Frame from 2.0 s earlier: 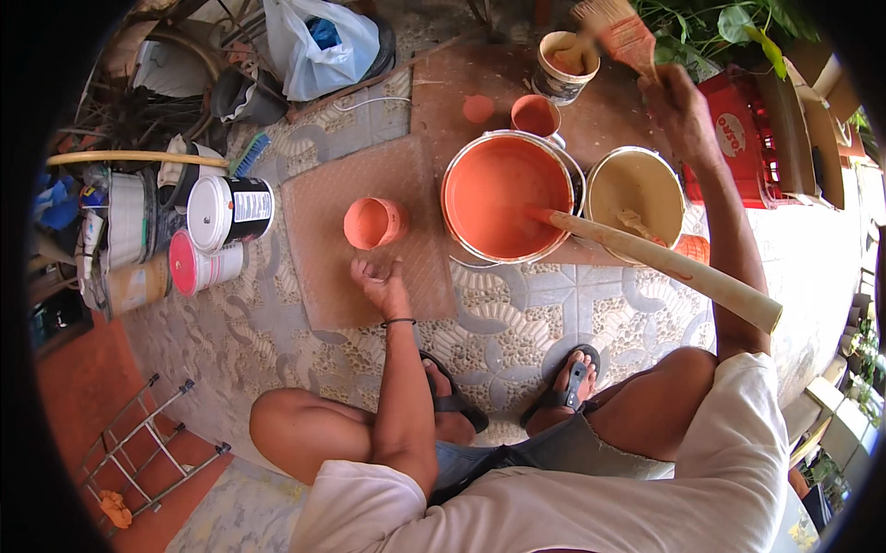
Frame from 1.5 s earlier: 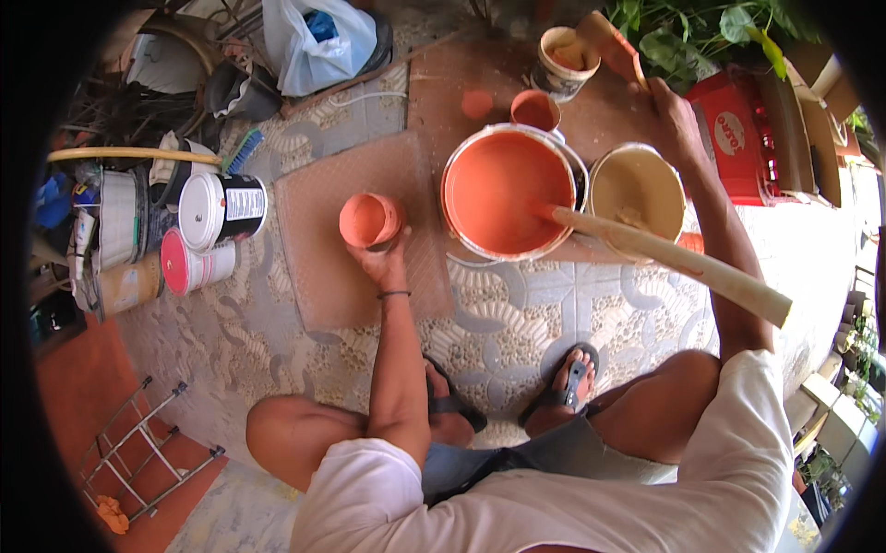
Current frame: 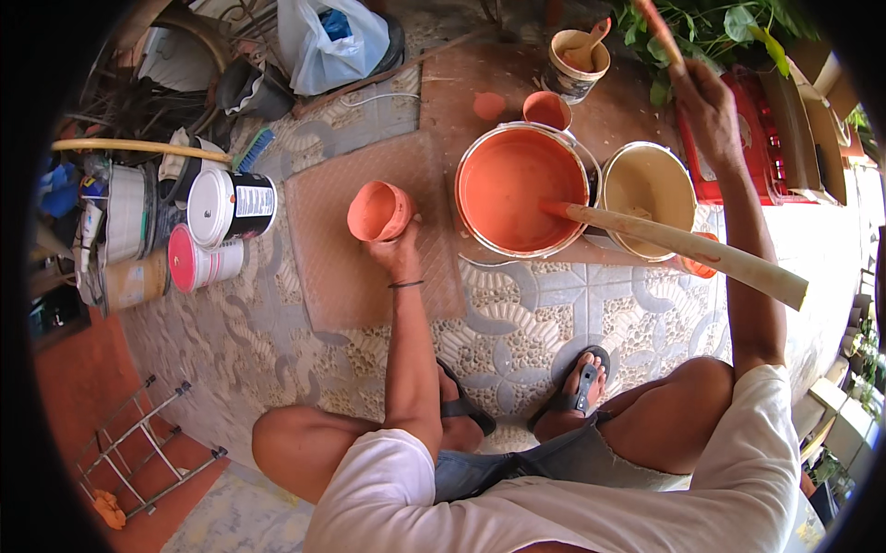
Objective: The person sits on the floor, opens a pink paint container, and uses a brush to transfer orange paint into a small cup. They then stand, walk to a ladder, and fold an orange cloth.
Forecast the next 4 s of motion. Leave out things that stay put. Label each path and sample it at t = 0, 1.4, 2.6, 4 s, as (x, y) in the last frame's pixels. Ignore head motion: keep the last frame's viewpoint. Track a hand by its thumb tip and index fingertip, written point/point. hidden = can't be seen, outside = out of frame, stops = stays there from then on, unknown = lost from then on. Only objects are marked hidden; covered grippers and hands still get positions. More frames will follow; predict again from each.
small orange paint cup: (379, 212) (317, 170) hidden hidden
wide wooden paintbrush: (664, 37) (716, 28) hidden (59, 373)
left hand: (416, 215)/(385, 203) (393, 183)/(335, 143) unknown
right hand: (675, 64)/(667, 69) (692, 53)/(696, 49) (732, 341)/(730, 298) unknown

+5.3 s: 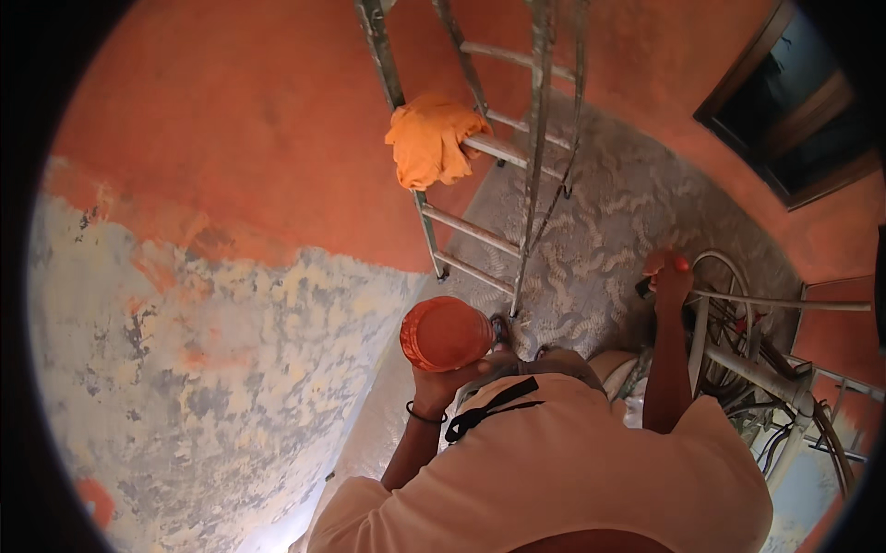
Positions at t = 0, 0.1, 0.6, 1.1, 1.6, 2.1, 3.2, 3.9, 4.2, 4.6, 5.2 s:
small orange paint cup: (446, 335) (437, 312) (430, 269) (475, 199) (465, 189) (483, 224) (595, 180) (627, 129) (646, 122) (638, 123) (666, 123)
wide wooden paintbrush: (670, 263) (664, 252) (622, 77) (598, 49) (588, 51) (597, 45) (575, 45) (563, 36) (572, 43) (557, 81) (513, 69)
metal folding stepladder: (491, 145) (491, 145) (491, 145) (491, 145) (458, 104) (468, 109) (453, 108) (489, 79) (503, 61) (451, 118) (471, 125)
left hand: (485, 368)/(452, 317) (478, 347)/(447, 296) (477, 288)/(444, 256) (514, 179)/(470, 168) (518, 202)/(463, 184) (534, 245)/(477, 210) (656, 203)/(572, 161) (675, 141)/(601, 114) (688, 132)/(618, 103) (676, 129)/(607, 103) (691, 110)/(625, 131)
right hand: (668, 248)/(658, 259) (660, 235)/(653, 243) (622, 66)/(620, 67) (587, 33)/(582, 44) (581, 38)/(575, 47) (584, 35)/(576, 42) (564, 37)/(562, 42) (553, 36)/(555, 41) (564, 40)/(563, 47) (543, 77)/(554, 85) (501, 68)/(509, 74)

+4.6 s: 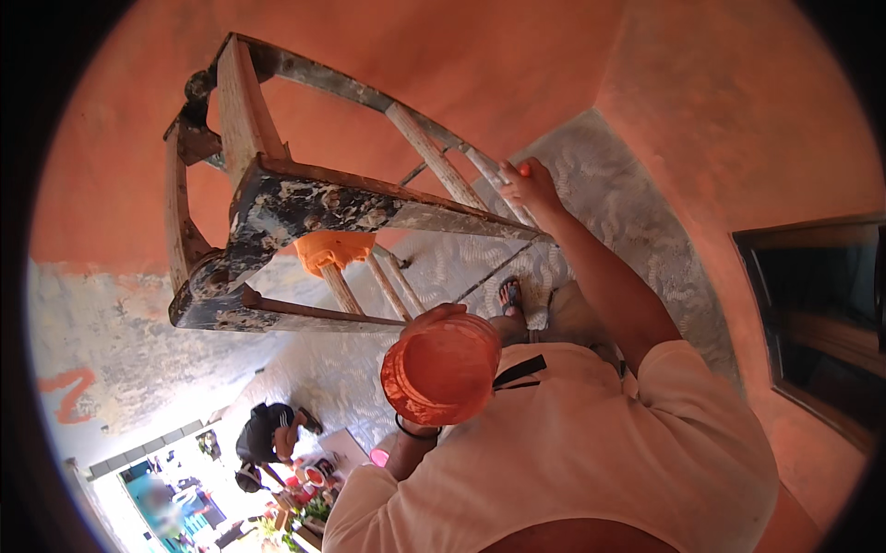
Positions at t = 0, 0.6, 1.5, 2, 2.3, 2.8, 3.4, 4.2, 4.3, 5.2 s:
small orange paint cup: (440, 366) (466, 394) (517, 405) (504, 346) (477, 310) (421, 259) (387, 301) (357, 239) (363, 231) (452, 204)
wide wooden paintbrush: (522, 169) (442, 154) (621, 103) hidden hidden hidden (632, 228) (640, 226) (638, 234) (609, 322)
metal folding stepladder: (339, 207) (350, 226) (580, 111) (619, 110) (626, 118) (646, 126) (602, 159) (646, 170) (648, 155) (615, 104)
left hand: (499, 394)/(444, 308) (542, 391)/(430, 358) (587, 394)/(505, 374) (574, 349)/(506, 329) (544, 327)/(484, 295) (445, 296)/(407, 235) (408, 341)/(372, 274) (371, 280)/(365, 218) (375, 273)/(368, 212) (463, 259)/(479, 176)
right hand: (502, 160)/(517, 171) (417, 156)/(432, 160) (623, 82)/(611, 87) (672, 80)/(659, 87) (702, 87)/(682, 89) (749, 229)/(739, 224) (665, 220)/(651, 213) (671, 232)/(656, 222) (669, 232)/(650, 224) (620, 333)/(623, 326)

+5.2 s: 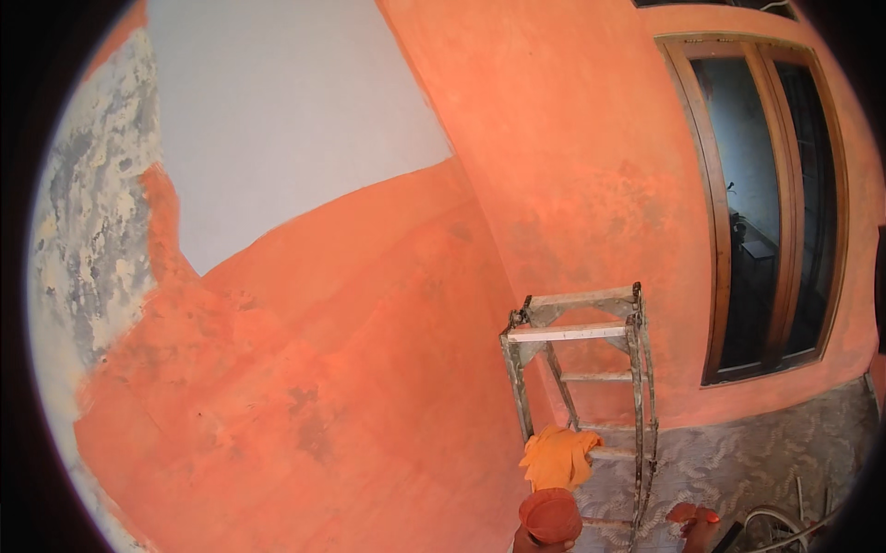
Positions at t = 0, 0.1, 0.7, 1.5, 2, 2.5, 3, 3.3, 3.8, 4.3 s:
small orange paint cup: (550, 516) (556, 510) (561, 518) (578, 527) (607, 536) outside outside outside outside outside
wide wooden paintbrush: (689, 514) (696, 508) (688, 497) (711, 495) (714, 502) (659, 544) outside outside outside outside
left hand: (576, 533)/(553, 496) (584, 531)/(563, 494) (592, 535)/(574, 496) outside/(582, 518) outside/(617, 532) outside/(621, 550) outside outside outside outside
right hand: (702, 509)/(701, 505) (718, 504)/(707, 507) (719, 501)/(707, 507) (710, 525)/(705, 521) (702, 537)/(705, 537) outside outside outside outside outside

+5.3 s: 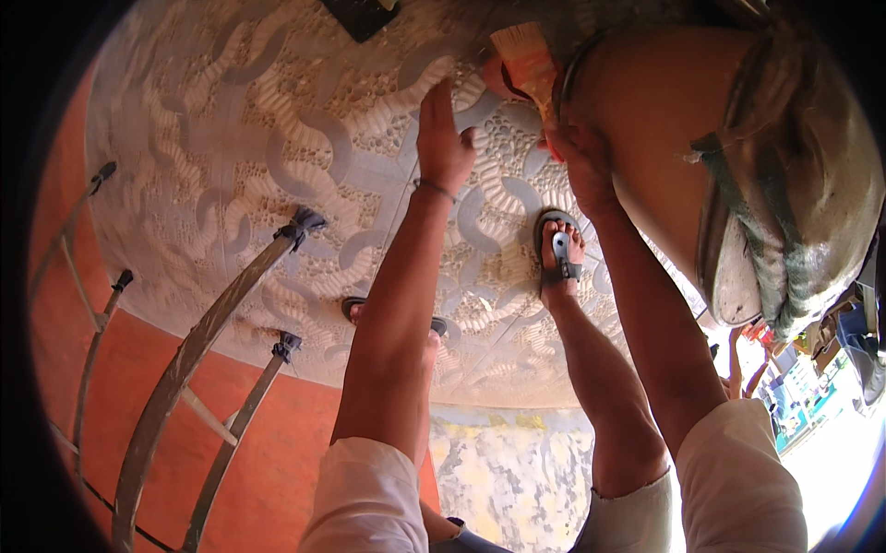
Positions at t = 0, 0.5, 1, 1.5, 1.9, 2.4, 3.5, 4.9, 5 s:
left hand: (469, 127)/(457, 96) (304, 467)/(310, 461) unknown
right hand: (545, 129)/(555, 109) (513, 345)/(520, 333) unknown

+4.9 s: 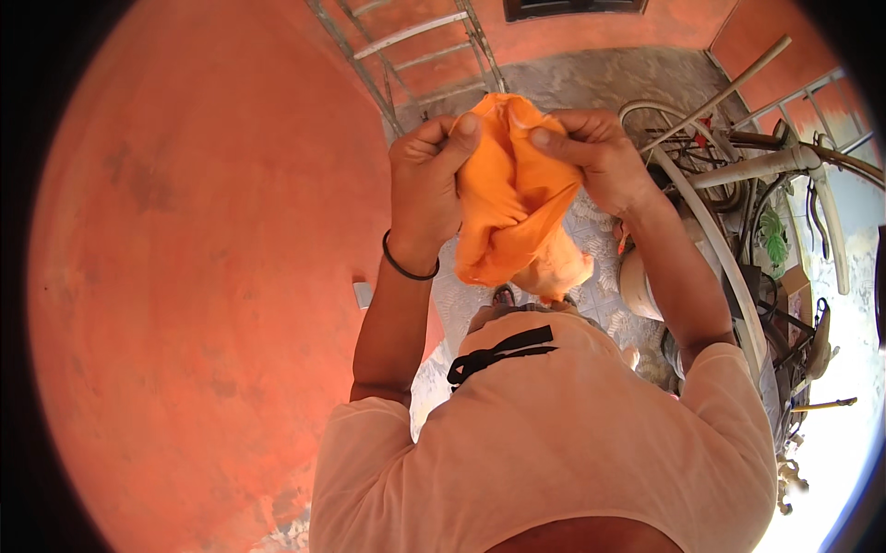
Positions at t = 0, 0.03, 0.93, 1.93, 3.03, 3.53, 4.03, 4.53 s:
orange cloth: (512, 194) (515, 193) (566, 224) (611, 288) (640, 280) (651, 213) (611, 112) (562, 196)
left hand: (469, 117)/(483, 134) (465, 115)/(481, 131) (571, 196)/(548, 205) (584, 340)/(550, 334) (529, 273)/(485, 273) (458, 82)/(449, 86) (734, 1)/(723, 16) (499, 44)/(477, 4)
right hand: (534, 136)/(522, 134) (548, 131)/(535, 133) (578, 188)/(587, 206) (654, 359)/(669, 350) (720, 355)/(719, 352) (804, 280)/(793, 293) (617, 188)/(613, 166) (664, 165)/(658, 178)

